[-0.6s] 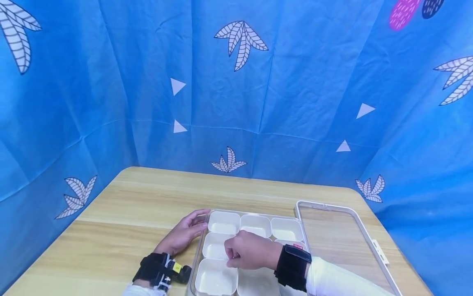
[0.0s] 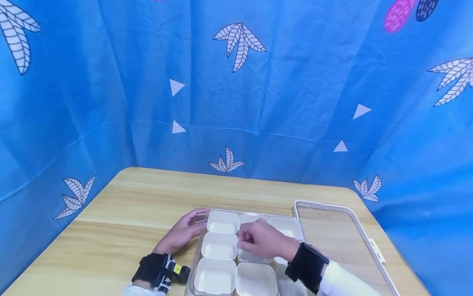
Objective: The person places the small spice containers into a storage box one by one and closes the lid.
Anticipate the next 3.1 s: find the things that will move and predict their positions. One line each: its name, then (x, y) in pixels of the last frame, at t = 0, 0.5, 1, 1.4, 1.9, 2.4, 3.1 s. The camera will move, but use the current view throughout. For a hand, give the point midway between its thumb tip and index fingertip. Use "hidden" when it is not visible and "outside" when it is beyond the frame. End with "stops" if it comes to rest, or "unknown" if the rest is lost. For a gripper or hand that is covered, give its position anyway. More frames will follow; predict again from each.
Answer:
clear storage box holding white containers: (251, 256) (251, 256) (251, 256) (251, 256) (251, 256) (254, 254) (253, 241)
left hand: (204, 218) (193, 209) (211, 202) (249, 210) (272, 273) outside (259, 277)
right hand: (236, 247) (286, 228) (324, 229) (351, 233) (369, 241) (378, 251) (377, 259)

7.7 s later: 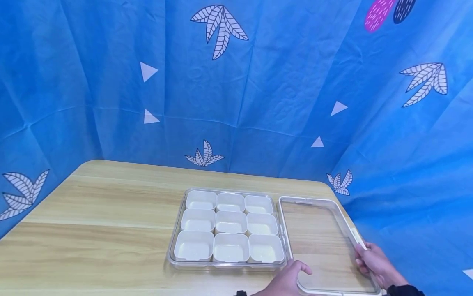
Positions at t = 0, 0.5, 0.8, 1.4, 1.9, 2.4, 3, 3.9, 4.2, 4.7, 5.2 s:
clear lid with white rim and latches: (324, 242) (329, 240) (333, 238) (325, 227) (313, 223) (305, 222) (294, 218) (280, 219) (277, 219) (271, 221) (261, 231)
left hand: (312, 290) (313, 287) (312, 283) (296, 260) (273, 237) (257, 218) (242, 206) (229, 201) (223, 198) (207, 191) (189, 181)
right hand: (352, 249) (358, 247) (362, 244) (358, 229) (343, 221) (335, 215) (323, 208) (311, 205) (309, 204) (301, 203) (289, 204)

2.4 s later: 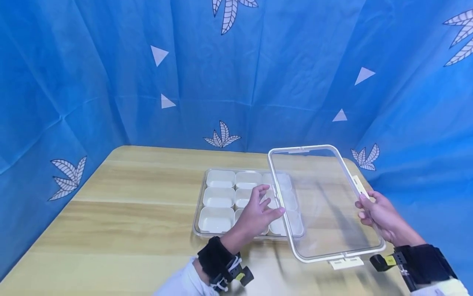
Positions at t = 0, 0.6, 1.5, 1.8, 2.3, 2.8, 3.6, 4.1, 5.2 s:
clear lid with white rim and latches: (321, 201) (310, 197) (295, 198) (292, 198) (286, 200) (276, 210) (272, 209) (264, 199) (258, 190)
left hand: (272, 197) (256, 186) (244, 182) (238, 179) (223, 172) (205, 163) (212, 168) (203, 166) (193, 178)
right hand: (355, 193) (342, 187) (328, 184) (326, 183) (318, 182) (305, 184) (300, 180) (314, 180) (306, 186)

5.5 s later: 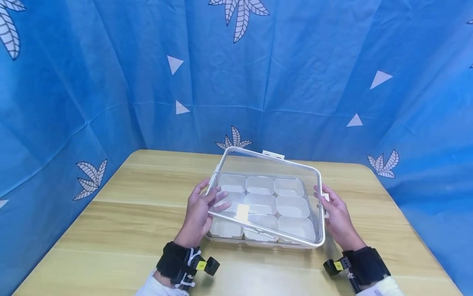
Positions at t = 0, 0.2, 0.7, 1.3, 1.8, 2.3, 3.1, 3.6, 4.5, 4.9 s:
clear lid with white rim and latches: (267, 196) (266, 196) (265, 198) (266, 201) (264, 203) (264, 205) stops
left hand: (208, 184) (208, 187) (206, 189) (210, 192) (210, 195) (212, 197) (214, 200) (209, 198) (204, 199) (205, 194)
right hand: (316, 188) (314, 188) (311, 188) (312, 191) (311, 194) (310, 195) (311, 195) (310, 195) (303, 201) (302, 201)

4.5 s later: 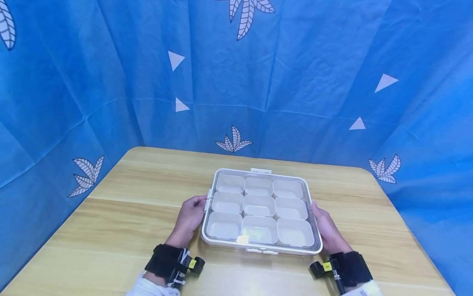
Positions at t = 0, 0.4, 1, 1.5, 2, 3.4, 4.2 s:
left hand: (202, 199) (203, 195) (208, 197) (208, 198) (208, 197) (245, 199) unknown
right hand: (303, 204) (302, 205) (281, 194) (255, 182) (254, 182) (292, 208) unknown

